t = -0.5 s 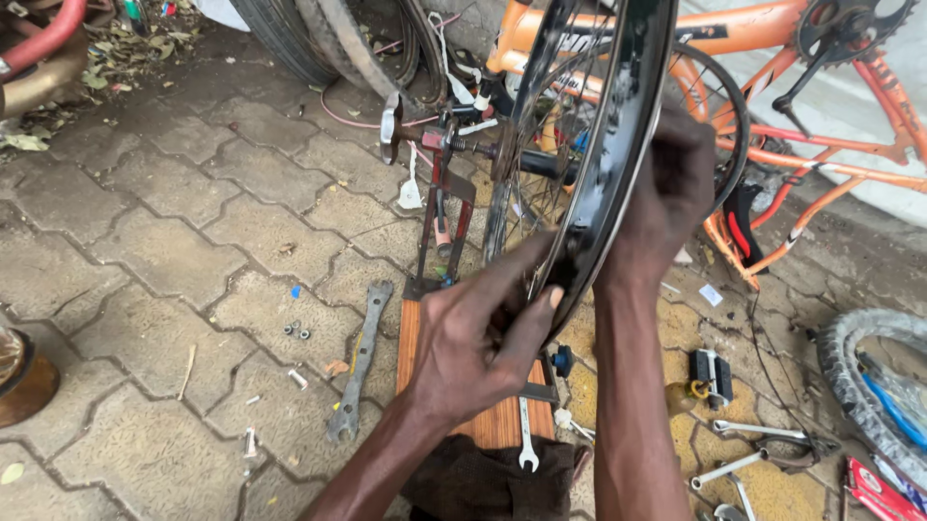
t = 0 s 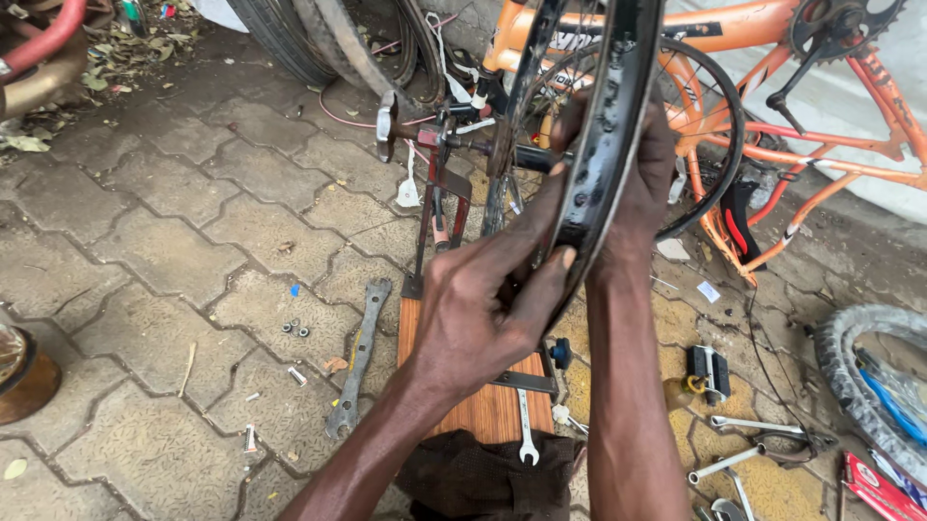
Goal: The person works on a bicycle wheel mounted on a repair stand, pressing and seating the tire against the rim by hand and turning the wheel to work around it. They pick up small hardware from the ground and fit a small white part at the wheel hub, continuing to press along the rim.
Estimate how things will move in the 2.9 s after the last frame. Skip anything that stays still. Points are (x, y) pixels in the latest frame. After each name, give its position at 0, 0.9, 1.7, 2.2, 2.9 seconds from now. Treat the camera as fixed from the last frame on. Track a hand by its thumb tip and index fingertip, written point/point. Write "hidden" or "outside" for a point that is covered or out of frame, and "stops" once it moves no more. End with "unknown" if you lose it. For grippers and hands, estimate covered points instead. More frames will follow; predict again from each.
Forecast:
left hand: (553, 253)/(551, 171) (575, 232)/(552, 143) (550, 283)/(537, 237) (552, 279)/(541, 260) (562, 267)/(560, 220)
right hand: (586, 125)/(590, 98) (609, 131)/(626, 124) (579, 128)/(612, 121) (621, 139)/(618, 114) (619, 130)/(600, 104)

